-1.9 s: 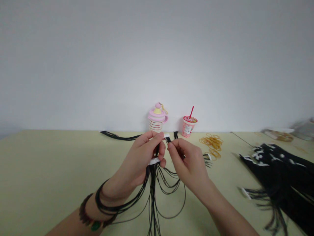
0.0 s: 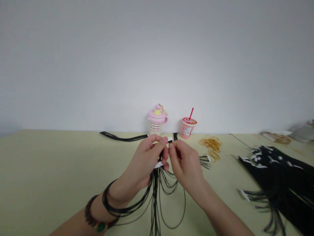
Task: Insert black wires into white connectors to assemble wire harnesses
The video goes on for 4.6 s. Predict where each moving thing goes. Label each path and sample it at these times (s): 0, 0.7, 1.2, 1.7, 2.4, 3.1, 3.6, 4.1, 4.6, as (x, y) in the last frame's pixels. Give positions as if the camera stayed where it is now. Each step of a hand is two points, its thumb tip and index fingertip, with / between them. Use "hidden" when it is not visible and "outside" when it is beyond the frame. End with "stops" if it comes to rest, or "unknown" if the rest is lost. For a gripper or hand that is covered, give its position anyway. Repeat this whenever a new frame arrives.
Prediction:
black wire harness with white connectors: (157, 170) (133, 147) (143, 150) (152, 158) (145, 152) (148, 156) (154, 167) stops
left hand: (169, 138)/(167, 149) (135, 122)/(130, 124) (142, 125)/(141, 129) (157, 130)/(155, 137) (147, 130)/(145, 133) (152, 131)/(151, 135) (162, 136)/(163, 150) stops
right hand: (171, 147)/(170, 155) (166, 151)/(166, 151) (159, 173)/(151, 174) (160, 166)/(158, 177) (180, 161)/(174, 160) (237, 127)/(237, 121) (168, 152)/(165, 163) (169, 153)/(168, 165) (169, 152)/(168, 165)

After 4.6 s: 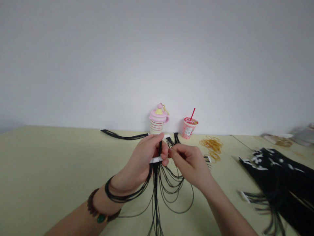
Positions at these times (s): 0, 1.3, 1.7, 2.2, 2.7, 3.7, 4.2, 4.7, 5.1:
black wire harness with white connectors: (156, 166) (156, 167) (155, 168) (154, 167) (149, 156) (154, 156) (153, 156) (139, 144) (148, 151)
left hand: (166, 134)/(166, 149) (169, 137)/(167, 153) (169, 138)/(167, 150) (168, 137)/(167, 149) (158, 130)/(156, 137) (158, 129)/(156, 134) (157, 129)/(153, 134) (138, 124)/(134, 124) (151, 129)/(149, 131)
right hand: (171, 151)/(170, 163) (171, 151)/(171, 162) (171, 151)/(171, 159) (170, 150)/(170, 159) (167, 152)/(169, 162) (162, 163)/(159, 173) (162, 161)/(160, 169) (270, 142)/(263, 139) (220, 131)/(220, 126)

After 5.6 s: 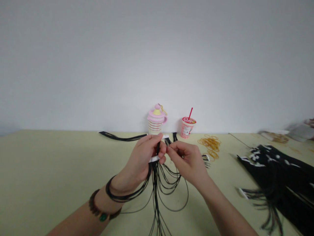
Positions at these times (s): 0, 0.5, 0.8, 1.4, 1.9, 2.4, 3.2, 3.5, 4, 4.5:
black wire harness with white connectors: (155, 165) (155, 165) (155, 164) (154, 165) (154, 166) (137, 147) (146, 156) (150, 159) (142, 148) (142, 148)
left hand: (164, 134)/(164, 150) (164, 134)/(163, 147) (164, 134)/(163, 147) (166, 134)/(163, 147) (166, 135)/(165, 148) (140, 124)/(137, 127) (151, 129)/(147, 135) (156, 129)/(153, 138) (142, 128)/(140, 130) (144, 127)/(140, 129)
right hand: (169, 149)/(167, 157) (169, 149)/(167, 158) (170, 148)/(170, 159) (170, 149)/(167, 156) (169, 149)/(168, 157) (171, 146)/(166, 144) (158, 167)/(153, 177) (157, 163)/(158, 175) (179, 155)/(176, 156) (252, 126)/(249, 130)

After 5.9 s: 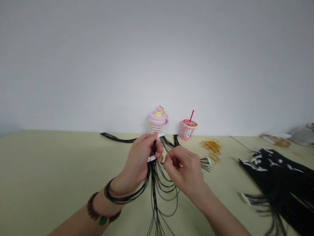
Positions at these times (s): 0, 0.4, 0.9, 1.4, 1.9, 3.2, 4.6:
left hand: (160, 133)/(159, 144) (160, 133)/(158, 144) (160, 133)/(159, 146) (161, 133)/(160, 147) (166, 138)/(163, 148) (160, 139)/(164, 141) (161, 132)/(162, 138)
right hand: (169, 158)/(169, 165) (168, 158)/(168, 167) (167, 158)/(167, 166) (165, 158)/(166, 165) (168, 155)/(167, 163) (173, 145)/(178, 148) (160, 168)/(163, 178)

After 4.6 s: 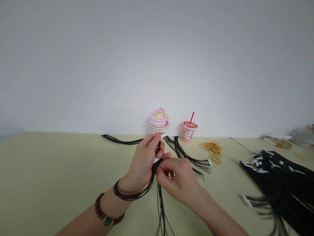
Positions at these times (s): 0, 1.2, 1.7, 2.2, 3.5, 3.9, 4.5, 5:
black wire harness with white connectors: (156, 167) (145, 154) (156, 168) (155, 170) (155, 169) (140, 151) (129, 146) (144, 157)
left hand: (162, 134)/(163, 140) (147, 130)/(145, 132) (164, 138)/(164, 150) (168, 140)/(165, 147) (167, 140)/(165, 147) (143, 129)/(142, 133) (129, 123)/(127, 124) (150, 130)/(149, 136)
right hand: (161, 170)/(164, 180) (248, 139)/(245, 138) (169, 152)/(167, 161) (170, 151)/(166, 160) (171, 150)/(170, 152) (189, 146)/(188, 147) (203, 152)/(199, 146) (169, 165)/(169, 164)

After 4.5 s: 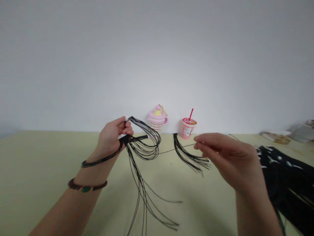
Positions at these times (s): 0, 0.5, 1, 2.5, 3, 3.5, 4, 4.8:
black wire harness with white connectors: (127, 141) (141, 152) (152, 164) (155, 165) (155, 165) (155, 167) (136, 148) (139, 150)
left hand: (127, 120)/(125, 120) (148, 126)/(146, 131) (162, 132)/(161, 141) (163, 133)/(162, 142) (164, 134)/(162, 141) (166, 135)/(164, 142) (140, 123)/(138, 126) (144, 125)/(140, 128)
right hand: (200, 146)/(196, 141) (166, 159)/(167, 159) (166, 146)/(166, 152) (167, 146)/(164, 150) (167, 147)/(166, 152) (168, 146)/(167, 151) (168, 145)/(167, 141) (155, 169)/(153, 169)

